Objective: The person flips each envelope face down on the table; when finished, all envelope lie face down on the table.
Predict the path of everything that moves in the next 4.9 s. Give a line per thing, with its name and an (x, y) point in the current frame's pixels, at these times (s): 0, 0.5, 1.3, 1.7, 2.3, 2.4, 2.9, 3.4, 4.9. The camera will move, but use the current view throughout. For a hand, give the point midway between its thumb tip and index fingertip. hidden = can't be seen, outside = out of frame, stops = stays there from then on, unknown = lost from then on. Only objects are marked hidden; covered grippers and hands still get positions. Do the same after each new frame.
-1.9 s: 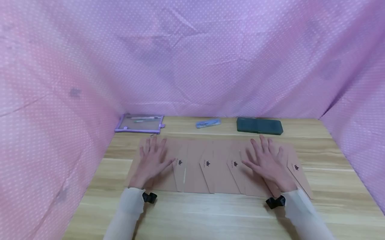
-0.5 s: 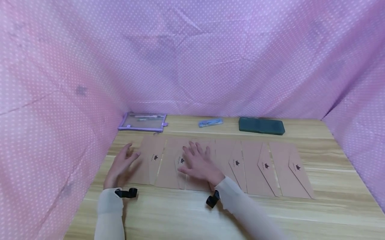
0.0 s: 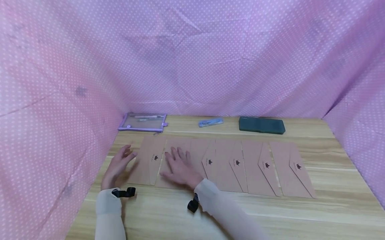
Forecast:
brown paper envelope: (146, 159) (146, 159) (146, 159) (147, 159) (147, 158) (147, 158) (146, 157) (148, 157) (159, 154)
left hand: (129, 150) (127, 148) (124, 149) (119, 148) (119, 147) (119, 146) (117, 145) (121, 143) (141, 148)
right hand: (161, 164) (150, 166) (150, 172) (150, 172) (148, 170) (146, 169) (142, 163) (140, 156) (148, 150)

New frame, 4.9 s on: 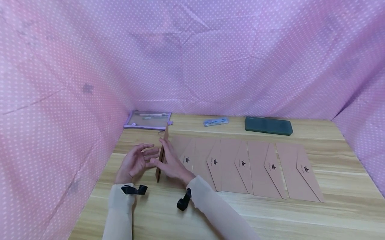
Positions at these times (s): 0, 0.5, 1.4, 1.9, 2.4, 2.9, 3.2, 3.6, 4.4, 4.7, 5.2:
brown paper envelope: (164, 153) (167, 153) (168, 151) (166, 149) (160, 147) (149, 154) (148, 157) stops
left hand: (146, 147) (146, 146) (151, 154) (150, 160) (143, 159) (131, 166) (130, 167) (133, 167) (126, 167) (124, 162) (147, 154)
right hand: (153, 148) (162, 149) (170, 152) (168, 150) (162, 160) (154, 171) (152, 173) (154, 173) (154, 174) (154, 169) (176, 160)

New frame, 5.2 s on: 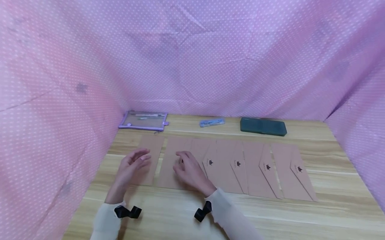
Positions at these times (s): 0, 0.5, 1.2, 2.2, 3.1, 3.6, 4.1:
brown paper envelope: (174, 162) (174, 162) (174, 162) (175, 160) (176, 159) (179, 157) (182, 156)
left hand: (143, 155) (151, 155) (153, 157) (145, 154) (146, 151) (151, 148) (156, 147)
right hand: (172, 161) (177, 169) (176, 174) (176, 172) (171, 156) unknown

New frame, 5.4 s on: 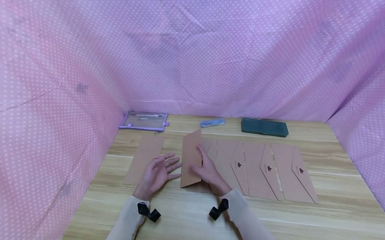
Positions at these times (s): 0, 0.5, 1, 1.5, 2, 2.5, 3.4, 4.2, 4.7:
brown paper envelope: (191, 159) (193, 158) (190, 152) (182, 150) (174, 154) (172, 161) stops
left hand: (166, 158) (172, 162) (177, 169) (168, 167) (159, 170) (156, 173) (151, 174) (149, 174) (147, 173)
right hand: (192, 155) (196, 157) (195, 152) (191, 157) (184, 169) (180, 174) stops

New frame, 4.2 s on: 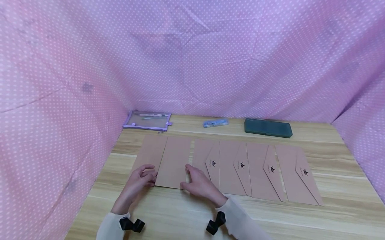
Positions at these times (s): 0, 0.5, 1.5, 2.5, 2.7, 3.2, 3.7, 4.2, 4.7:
left hand: (152, 173) (150, 172) (170, 159) (186, 160) (187, 160) (188, 161) (178, 158) stops
right hand: (181, 177) (183, 175) (213, 161) (212, 168) (212, 171) (210, 175) (210, 175) (210, 174) (206, 165)

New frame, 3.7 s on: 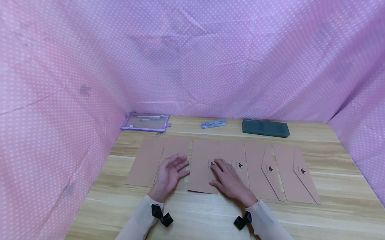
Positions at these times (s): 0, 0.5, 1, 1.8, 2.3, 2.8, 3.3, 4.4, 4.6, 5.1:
brown paper envelope: (204, 165) (205, 164) (205, 164) (209, 162) (213, 161) (215, 160) (220, 161) (227, 164) (228, 161) (224, 155)
left hand: (176, 159) (178, 159) (179, 158) (186, 152) (195, 152) (199, 158) (203, 161) (206, 165) (209, 168) (212, 171)
right hand: (209, 176) (208, 174) (204, 166) (206, 158) (205, 157) (208, 156) (218, 156) (232, 160) (234, 158) (232, 153)

